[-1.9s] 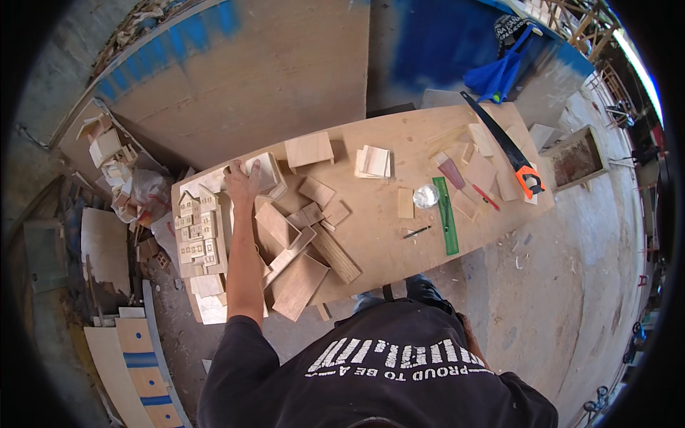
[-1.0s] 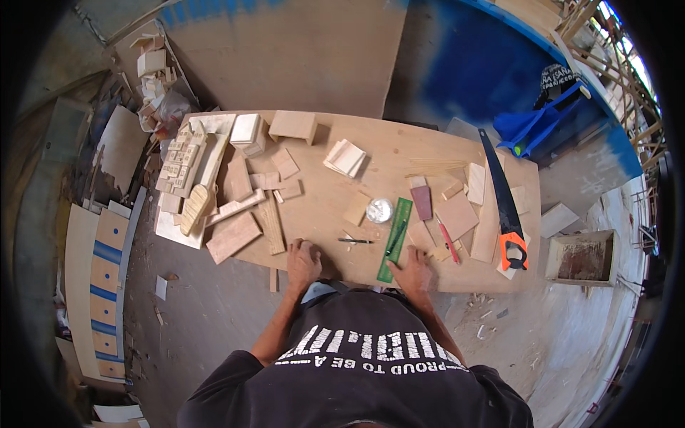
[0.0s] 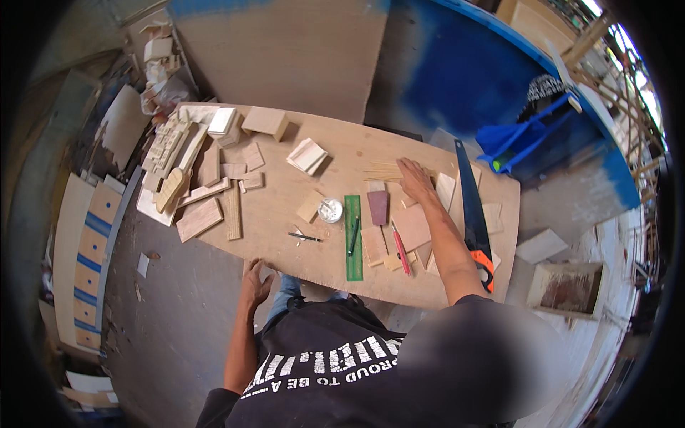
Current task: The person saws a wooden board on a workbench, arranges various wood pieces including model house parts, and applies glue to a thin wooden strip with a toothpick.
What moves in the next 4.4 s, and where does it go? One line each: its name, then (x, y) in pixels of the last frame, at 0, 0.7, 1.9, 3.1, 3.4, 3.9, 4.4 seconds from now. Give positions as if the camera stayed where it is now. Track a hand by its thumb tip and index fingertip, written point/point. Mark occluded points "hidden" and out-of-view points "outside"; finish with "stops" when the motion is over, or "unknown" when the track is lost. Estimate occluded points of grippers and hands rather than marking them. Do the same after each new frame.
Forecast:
bunch of thin wooden sticks: hidden hidden (329, 235) (267, 209) (265, 212) (259, 235) (256, 243)
left hand: (271, 277)/(263, 262) (251, 292)/(241, 282) (323, 220)/(329, 218) (265, 195)/(265, 191) (265, 194)/(265, 192) (260, 223)/(259, 218) (259, 236)/(258, 232)
right hand: (404, 180)/(401, 161) (395, 171)/(394, 169) (332, 242)/(329, 239) (275, 246)/(278, 241) (343, 240)/(345, 235) (393, 180)/(389, 173) (392, 168)/(391, 166)

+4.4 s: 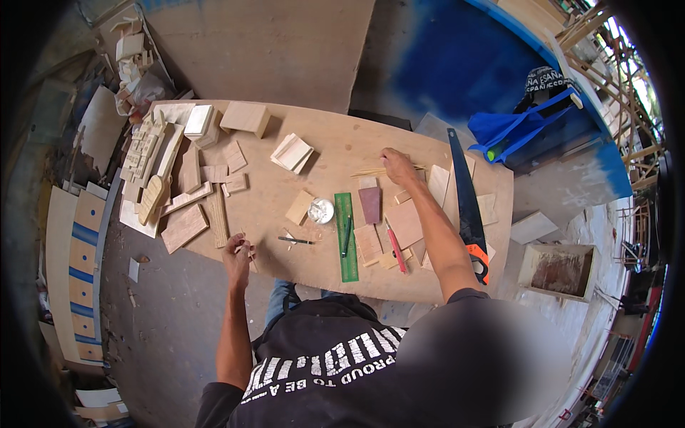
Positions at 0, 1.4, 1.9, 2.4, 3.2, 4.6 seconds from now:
bunch of thin wooden sticks: (245, 248) (271, 216) (329, 210) (328, 214) (308, 230) (288, 245)
left hand: (248, 241)/(246, 236) (269, 199)/(272, 194) (319, 190)/(324, 189) (315, 188)/(320, 192) (303, 205)/(309, 207) (274, 219)/(279, 218)
right hand: (383, 160)/(381, 158) (360, 167)/(359, 172) (329, 208)/(329, 210) (345, 201)/(343, 201) (393, 180)/(393, 178) (379, 168)/(375, 162)

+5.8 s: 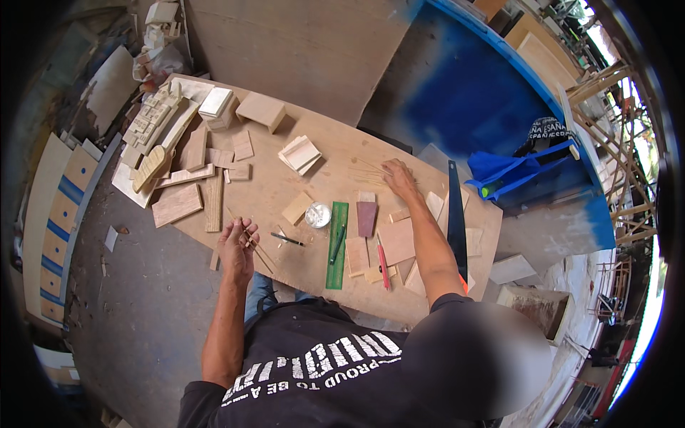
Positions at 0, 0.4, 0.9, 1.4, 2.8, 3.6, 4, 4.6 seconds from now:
bunch of thin wooden sticks: (252, 242) (254, 241) (263, 238) (279, 236) (344, 222) (309, 229) (293, 219) (316, 236)
left hand: (238, 220)/(241, 220) (239, 220)/(242, 220) (248, 214)/(252, 213) (275, 213)/(278, 211) (345, 201)/(346, 202) (301, 205)/(300, 202) (288, 198)/(286, 196) (316, 216)/(315, 213)
right hand: (385, 174)/(384, 169) (380, 198)/(381, 193) (378, 202)/(377, 200) (298, 234)/(297, 230) (349, 217)/(348, 225) (392, 184)/(392, 181) (391, 201)/(390, 203) (327, 227)/(329, 223)

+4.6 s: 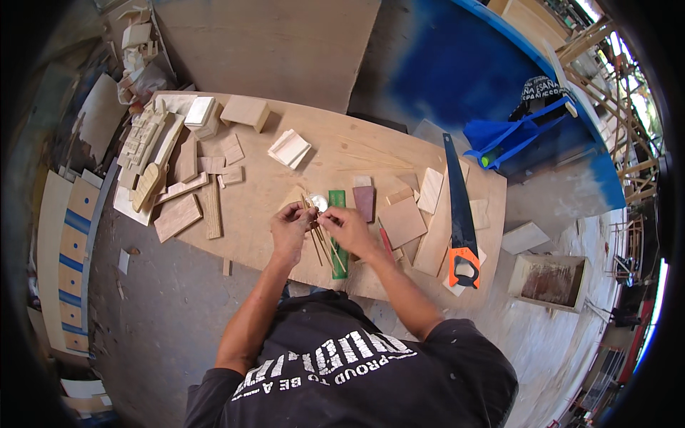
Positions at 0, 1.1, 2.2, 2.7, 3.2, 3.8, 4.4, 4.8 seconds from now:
bunch of thin wooden sticks: (316, 228) (311, 221) (323, 216) (269, 236) (262, 226) stops
thin wooden stick: hidden hidden hidden hidden hidden hidden (368, 156) (323, 221)
left hand: (312, 208)/(311, 205) (297, 202)/(296, 200) (314, 193)/(313, 190) (266, 214)/(265, 212) (258, 207)/(259, 204) (252, 228)/(246, 220) (255, 239)/(252, 236) (247, 232)/(246, 232)
right hand: (324, 217)/(326, 213) (381, 162)/(375, 164) (358, 187)/(358, 188) (343, 194)/(338, 187) (270, 223)/(276, 218) (388, 175)/(397, 149) (383, 163)/(383, 155) (319, 230)/(319, 223)

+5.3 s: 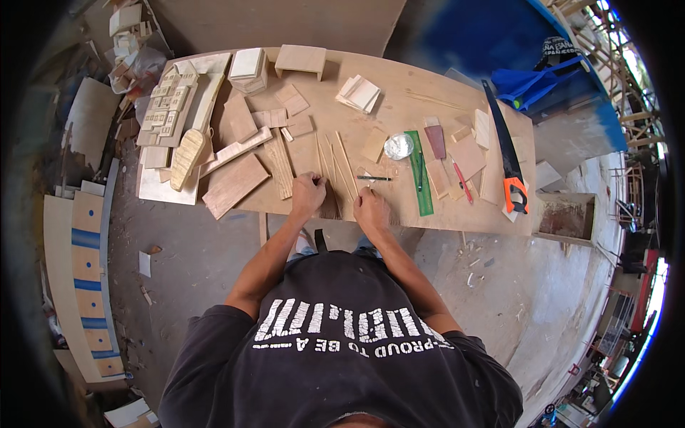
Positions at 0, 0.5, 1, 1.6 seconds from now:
left hand: (323, 177)/(318, 179) (337, 194)/(343, 175) (338, 152)/(339, 149) (340, 178)/(340, 188)
right hand: (359, 199)/(363, 198) (363, 195)/(369, 195) (365, 209)/(368, 206) (393, 225)/(393, 223)

